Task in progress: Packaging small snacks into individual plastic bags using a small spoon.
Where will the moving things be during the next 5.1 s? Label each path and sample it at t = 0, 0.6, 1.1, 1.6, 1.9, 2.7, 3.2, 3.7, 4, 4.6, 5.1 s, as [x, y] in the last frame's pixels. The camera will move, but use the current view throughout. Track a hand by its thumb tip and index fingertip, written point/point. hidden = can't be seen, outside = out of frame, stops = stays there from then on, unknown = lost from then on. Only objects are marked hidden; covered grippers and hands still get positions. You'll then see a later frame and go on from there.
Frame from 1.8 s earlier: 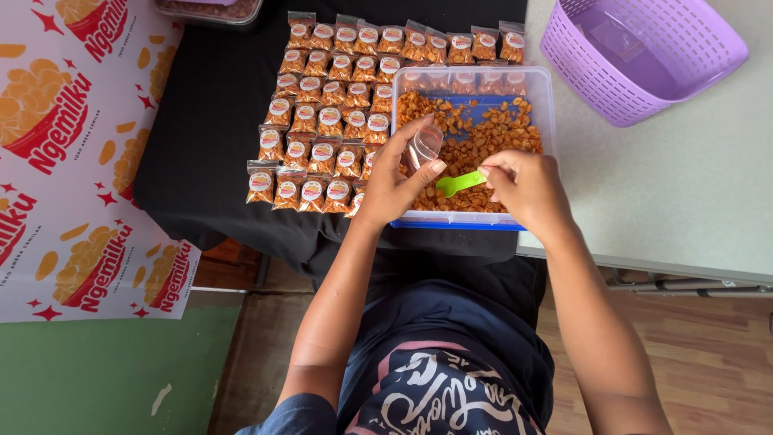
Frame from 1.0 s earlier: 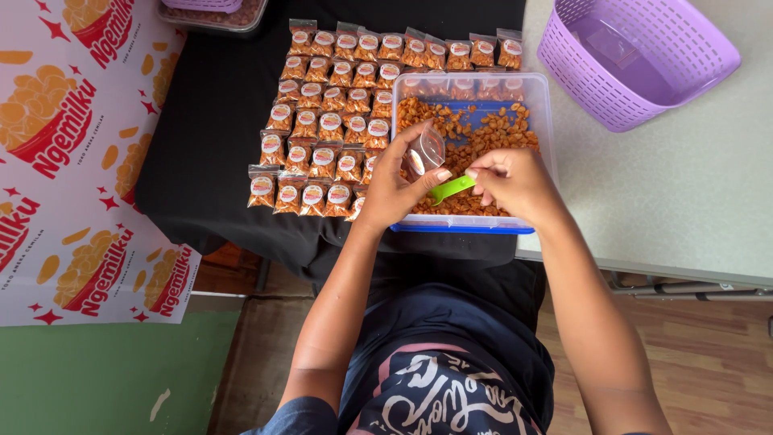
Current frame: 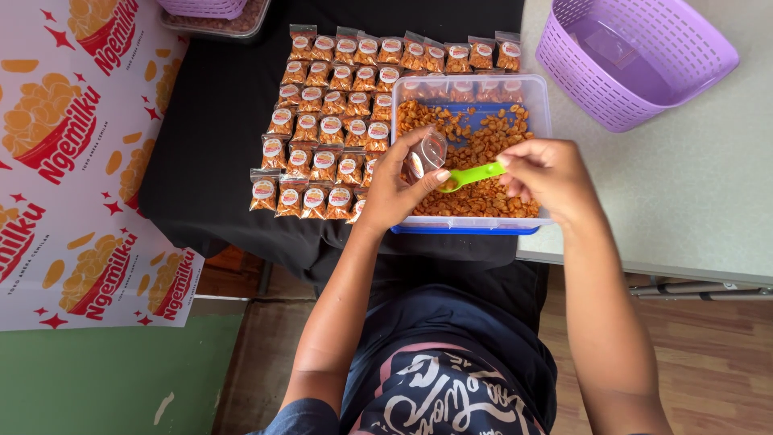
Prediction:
small green plastic spoon: [473, 175] [503, 148] [458, 154] [441, 157] [457, 140] [451, 187] [443, 191] [441, 192] [451, 187] [508, 142] [497, 147]
small clear plastic bag with round label: [426, 156] [435, 162] [429, 166] [427, 167] [426, 162] [408, 154] [408, 155] [417, 156] [419, 155] [431, 163] [433, 169]
left hand: [444, 172]/[428, 128] [454, 180]/[445, 137] [457, 183]/[445, 140] [455, 180]/[443, 131] [447, 176]/[435, 138] [415, 161]/[419, 131] [413, 162]/[420, 132] [435, 167]/[423, 127] [436, 169]/[423, 131] [451, 183]/[437, 143] [457, 189]/[445, 146]
right hand: [504, 162]/[502, 158] [542, 133]/[542, 125] [480, 146]/[477, 139] [458, 146]/[445, 143] [491, 137]/[473, 137] [478, 174]/[468, 170] [466, 174]/[459, 174] [456, 178]/[453, 177] [474, 169]/[471, 167] [550, 122]/[547, 119] [535, 124]/[533, 121]

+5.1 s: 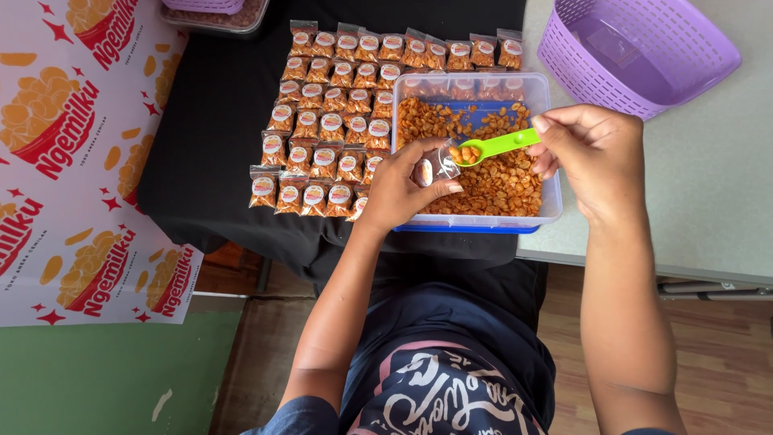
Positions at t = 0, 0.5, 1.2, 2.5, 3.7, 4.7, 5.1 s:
small green plastic spoon: [498, 145] [473, 152] [446, 165] [442, 169] [514, 142] [449, 178] [451, 179]
left hand: [457, 186]/[446, 143] [459, 188]/[444, 143] [459, 187]/[445, 142] [457, 189]/[448, 140] [448, 174]/[437, 137] [447, 171]/[432, 127] [448, 173]/[432, 128]
right hand: [536, 122]/[534, 118] [501, 138]/[498, 135] [467, 159]/[456, 158] [465, 159]/[451, 155] [549, 132]/[544, 130] [467, 162]/[464, 159] [466, 165]/[465, 162]

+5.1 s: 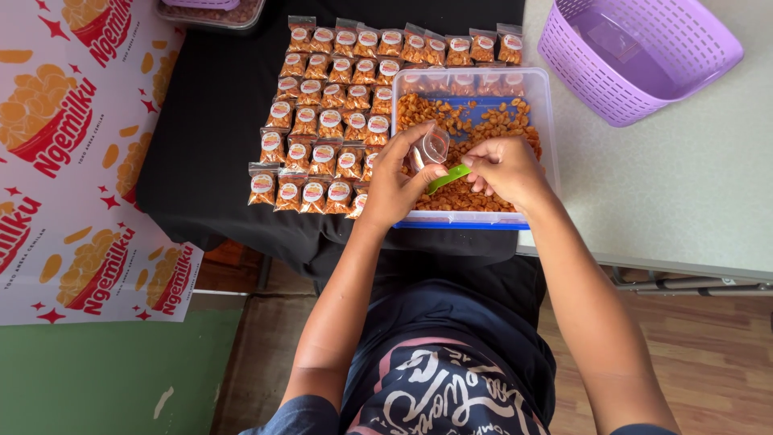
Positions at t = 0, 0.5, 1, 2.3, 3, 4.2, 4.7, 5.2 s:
small green plastic spoon: [451, 175] [453, 175] [494, 146] [458, 147] [442, 152] [503, 142] [454, 187] [443, 184]
small clear plastic bag with round label: [429, 150] [429, 150] [432, 152] [431, 160] [428, 159] [421, 152] [415, 154] [408, 147]
left hand: [448, 169]/[432, 124] [449, 170]/[432, 124] [449, 171]/[437, 127] [453, 175]/[442, 134] [455, 173]/[440, 126] [445, 166]/[430, 134] [447, 167]/[419, 121] [429, 152]/[412, 126]
right hand: [466, 162]/[465, 158] [470, 160]/[470, 157] [527, 130]/[527, 128] [486, 133]/[480, 128] [472, 147]/[446, 137] [551, 135]/[546, 128] [481, 170]/[471, 170] [465, 168]/[457, 167]

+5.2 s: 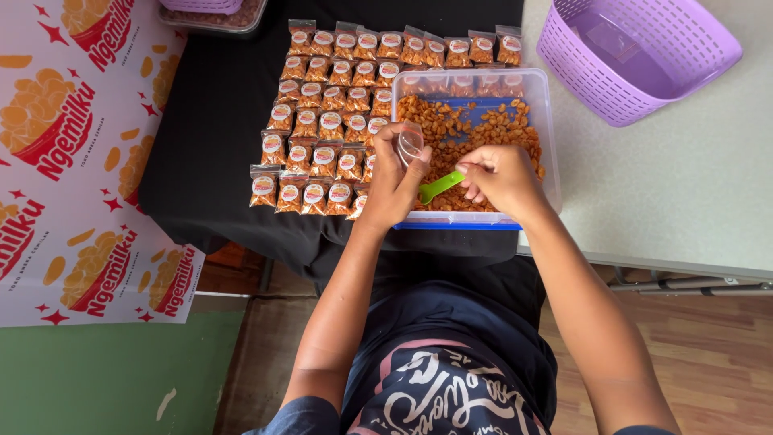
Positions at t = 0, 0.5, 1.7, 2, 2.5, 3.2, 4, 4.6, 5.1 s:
small green plastic spoon: [443, 184] [445, 183] [485, 133] [465, 139] [491, 138] [442, 177] [441, 177] [442, 165] [439, 170]
small clear plastic bag with round label: [408, 147] [418, 143] [428, 152] [428, 152] [425, 146] [418, 141] stops
left hand: [429, 152]/[412, 127] [441, 162]/[416, 124] [451, 167]/[433, 130] [453, 168]/[432, 127] [442, 158]/[427, 127] [430, 152]/[417, 124] stops
right hand: [465, 168]/[458, 167] [466, 167]/[463, 165] [525, 116]/[525, 113] [497, 138]/[485, 137] [536, 132]/[527, 129] [466, 162]/[460, 161] [458, 161]/[457, 159] stops

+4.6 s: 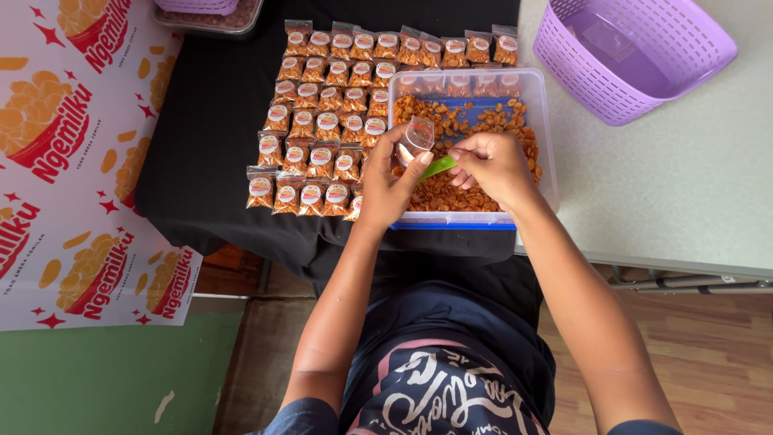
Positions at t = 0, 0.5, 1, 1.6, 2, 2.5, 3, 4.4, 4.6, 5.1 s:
small green plastic spoon: [438, 166] [435, 170] [482, 132] [449, 135] [472, 123] [446, 159] [438, 160] [439, 160] [462, 138] [471, 126]
small clear plastic bag with round label: [414, 141] [410, 141] [413, 140] [417, 148] [410, 144] [391, 147] [384, 146] [393, 147] [401, 146] [416, 151]
left hand: [427, 154]/[413, 125] [424, 153]/[411, 124] [426, 155]/[413, 126] [441, 166]/[415, 125] [437, 160]/[417, 132] [404, 153]/[394, 128] [394, 151]/[393, 121] [404, 156]/[395, 128] [416, 159]/[405, 130] [433, 167]/[415, 133]
right hand: [452, 153]/[451, 151] [454, 156]/[454, 156] [520, 117]/[518, 116] [478, 133]/[468, 124] [521, 121]/[514, 119] [469, 149]/[462, 148] [459, 150]/[457, 146] [463, 150]/[458, 151] [494, 127]/[492, 128] [509, 121]/[505, 112]

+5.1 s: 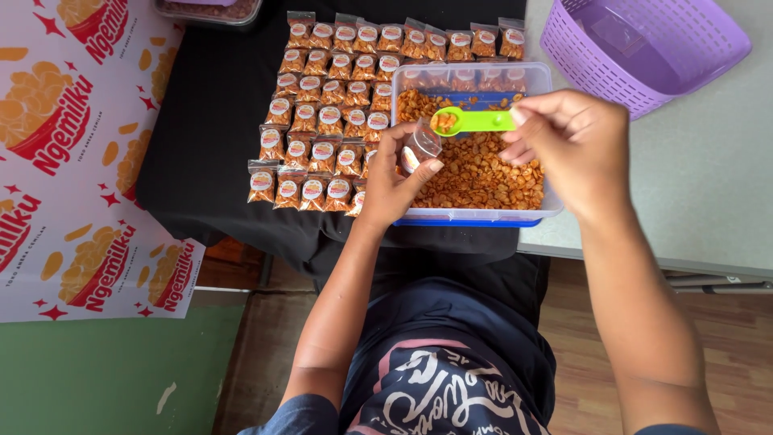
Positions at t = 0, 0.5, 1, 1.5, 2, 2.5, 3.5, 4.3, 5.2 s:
small green plastic spoon: [476, 121] [450, 131] [471, 130] [460, 123] [457, 125] [475, 109] [452, 134] [487, 111] [474, 110]
small clear plastic bag with round label: [419, 146] [422, 147] [404, 134] [405, 142] [412, 144] [415, 143] [419, 147] [411, 155] [415, 152]
left hand: [436, 162]/[418, 127] [443, 164]/[424, 128] [411, 149]/[418, 129] [424, 152]/[409, 117] [434, 157]/[418, 124] [438, 158]/[423, 128] [445, 164]/[426, 136] [433, 154]/[422, 145] [438, 157]/[420, 134]
right hand: [515, 116]/[511, 106] [487, 139]/[471, 134] [499, 127]/[492, 123] [481, 115]/[474, 112] [479, 118]/[478, 116] [510, 99]/[510, 95] [492, 138]/[470, 131] [511, 103]/[505, 100] [507, 106]/[504, 98]

